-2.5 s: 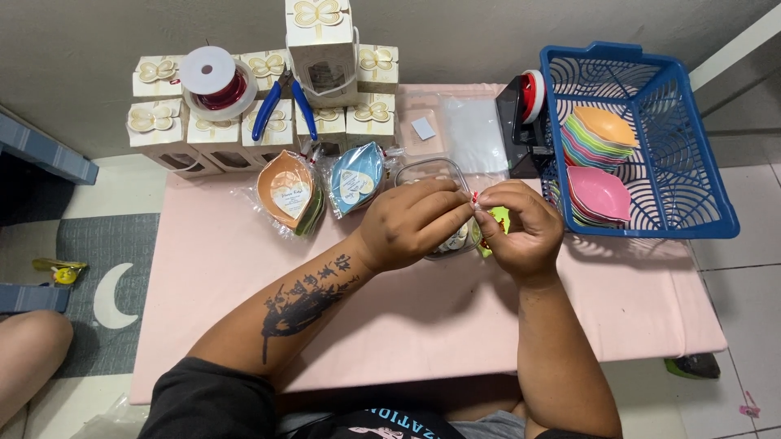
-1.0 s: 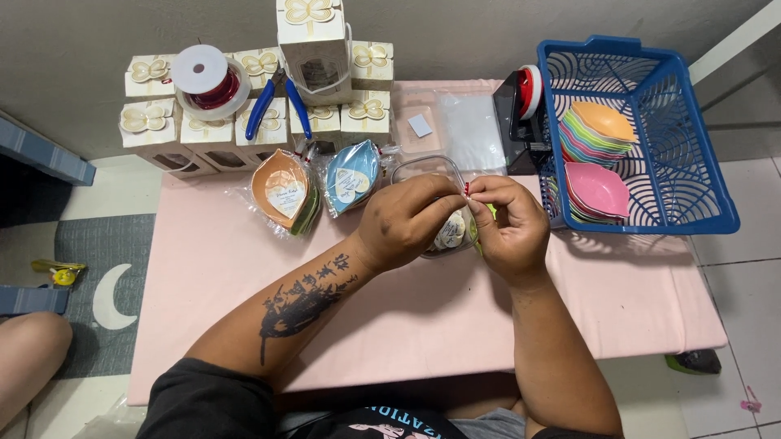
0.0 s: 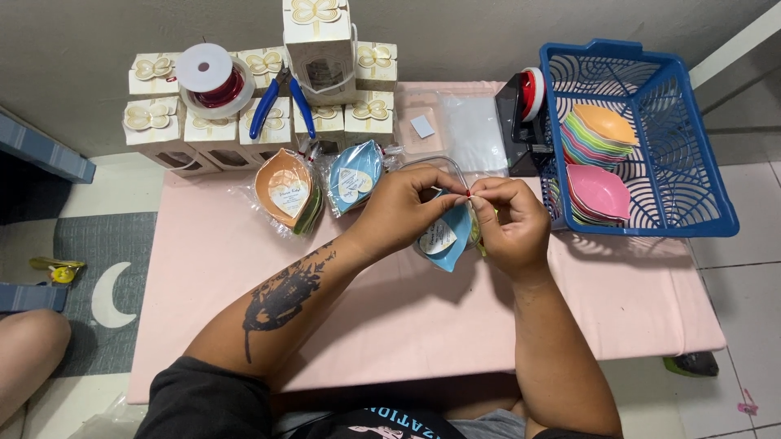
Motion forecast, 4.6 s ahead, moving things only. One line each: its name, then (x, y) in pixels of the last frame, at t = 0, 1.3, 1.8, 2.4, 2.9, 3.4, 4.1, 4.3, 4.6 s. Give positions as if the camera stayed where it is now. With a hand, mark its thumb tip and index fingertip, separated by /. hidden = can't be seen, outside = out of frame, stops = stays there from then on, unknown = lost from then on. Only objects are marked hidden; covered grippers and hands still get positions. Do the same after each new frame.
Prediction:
clear bag of blue leaf-shaped dishes with heart tag: (444, 232) (444, 233) (446, 232) (445, 229) (447, 228) (448, 228) (450, 226) (447, 226) (455, 210)
left hand: (461, 198)/(466, 187) (459, 201)/(466, 189) (457, 198)/(469, 182) (455, 197)/(466, 189) (459, 205)/(469, 204) (466, 206)/(475, 202) (458, 200)/(465, 179) (457, 198)/(465, 182) (466, 239)/(460, 176)
right hand: (476, 193)/(479, 195) (469, 197)/(470, 196) (473, 191)/(473, 192) (477, 190)/(473, 193) (477, 195)/(474, 202) (485, 196)/(475, 201) (489, 192)/(485, 200) (486, 195)/(481, 215) (489, 193)/(488, 215)

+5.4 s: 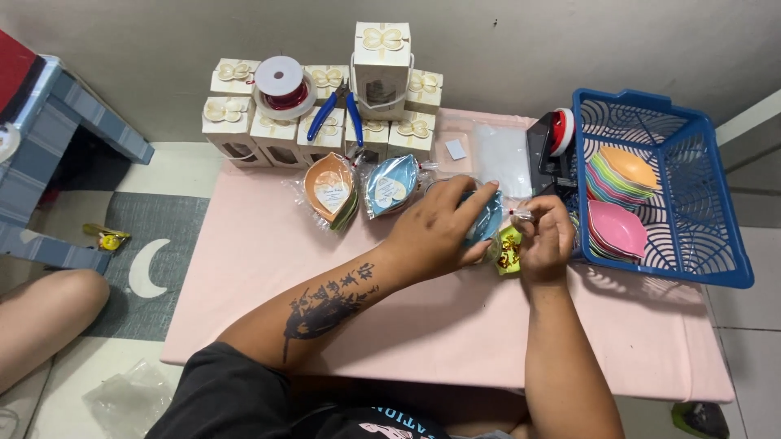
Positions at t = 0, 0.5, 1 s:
clear bag of blue leaf-shaped dishes with heart tag: (481, 216) (350, 164) (357, 168)
left hand: (485, 241)/(491, 184) (370, 182)/(354, 162) (374, 191)/(355, 169)
right hand: (548, 211)/(525, 214) (510, 213)/(504, 214) (508, 215)/(503, 212)

